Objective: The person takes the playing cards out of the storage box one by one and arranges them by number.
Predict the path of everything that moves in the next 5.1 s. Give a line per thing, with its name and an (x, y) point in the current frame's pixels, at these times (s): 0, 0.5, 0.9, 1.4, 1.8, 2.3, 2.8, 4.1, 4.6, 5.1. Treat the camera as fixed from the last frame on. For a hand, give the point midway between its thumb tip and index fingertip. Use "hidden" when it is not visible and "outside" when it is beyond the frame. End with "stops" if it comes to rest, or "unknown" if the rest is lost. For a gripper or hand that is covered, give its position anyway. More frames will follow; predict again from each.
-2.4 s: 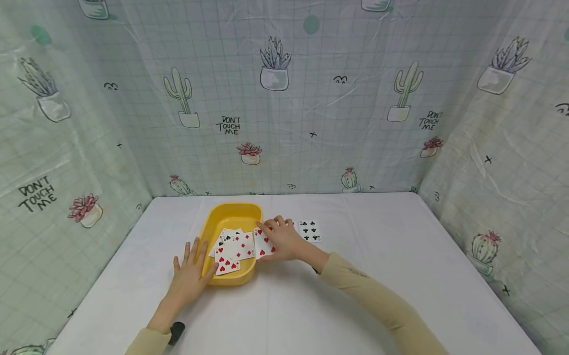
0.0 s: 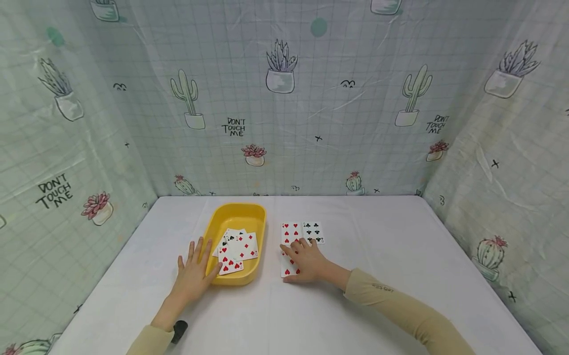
right hand: (279, 264) (279, 264) (278, 264) (276, 257) (270, 249) (259, 244) (245, 244) (239, 247) stops

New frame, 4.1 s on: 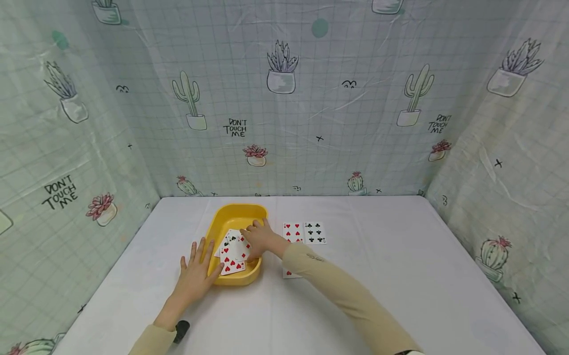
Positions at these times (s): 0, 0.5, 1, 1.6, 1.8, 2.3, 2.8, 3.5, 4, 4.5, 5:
five of diamonds playing card: (247, 247) (247, 247) (247, 247) (245, 245) (244, 244) (243, 237) (246, 234) (258, 246) (276, 249) (293, 256) (310, 262)
right hand: (240, 247) (240, 247) (241, 248) (240, 246) (239, 244) (239, 237) (242, 235) (255, 246) (272, 250) (289, 256) (306, 263)

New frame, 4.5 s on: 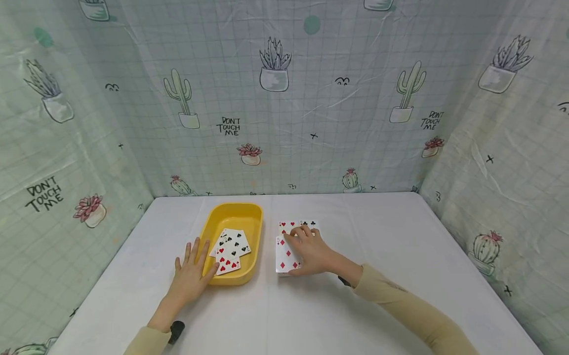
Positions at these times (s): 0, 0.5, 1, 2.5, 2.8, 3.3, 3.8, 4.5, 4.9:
five of diamonds playing card: (288, 254) (305, 260) (312, 260) stops
right hand: (284, 255) (301, 261) (307, 262) (311, 260) (309, 258) (299, 255) (287, 253) (266, 250) (252, 250)

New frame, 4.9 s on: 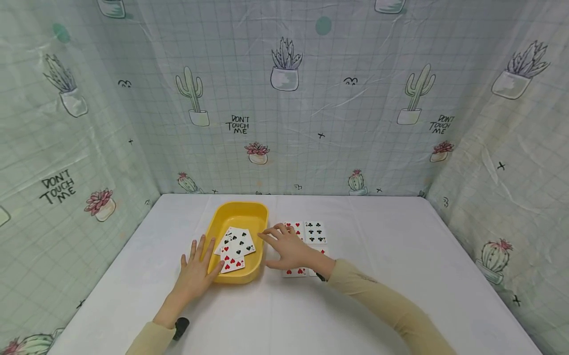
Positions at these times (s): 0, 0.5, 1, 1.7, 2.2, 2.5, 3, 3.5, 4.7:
right hand: (258, 249) (244, 249) (232, 252) (234, 247) (235, 245) (236, 247) (236, 247) (236, 245) (237, 238)

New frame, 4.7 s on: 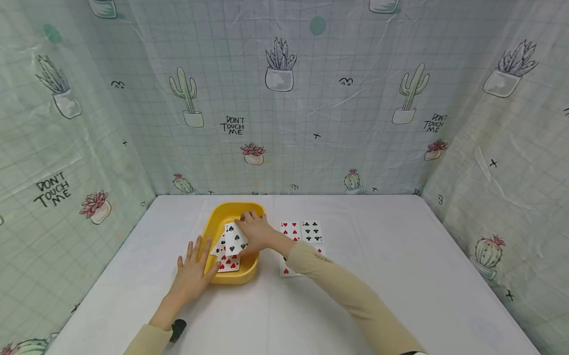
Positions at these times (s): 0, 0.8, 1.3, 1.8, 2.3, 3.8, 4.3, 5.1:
five of spades playing card: (237, 238) (259, 240) (271, 247) (289, 254) (307, 258) (341, 258) stops
right hand: (234, 239) (256, 241) (269, 247) (287, 255) (306, 259) (340, 258) stops

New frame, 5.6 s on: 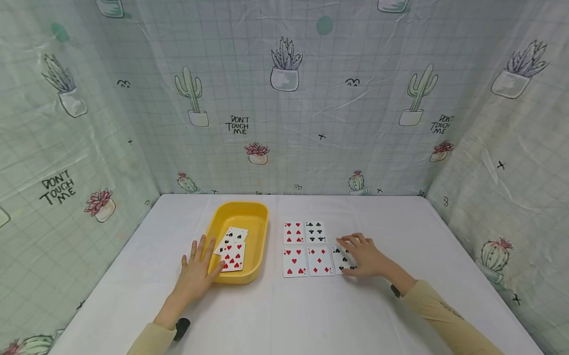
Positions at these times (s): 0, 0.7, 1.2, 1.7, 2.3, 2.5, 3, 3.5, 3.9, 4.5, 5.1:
right hand: (338, 256) (320, 252) (304, 251) (283, 247) (255, 242) (248, 242) (234, 249) (229, 253) stops

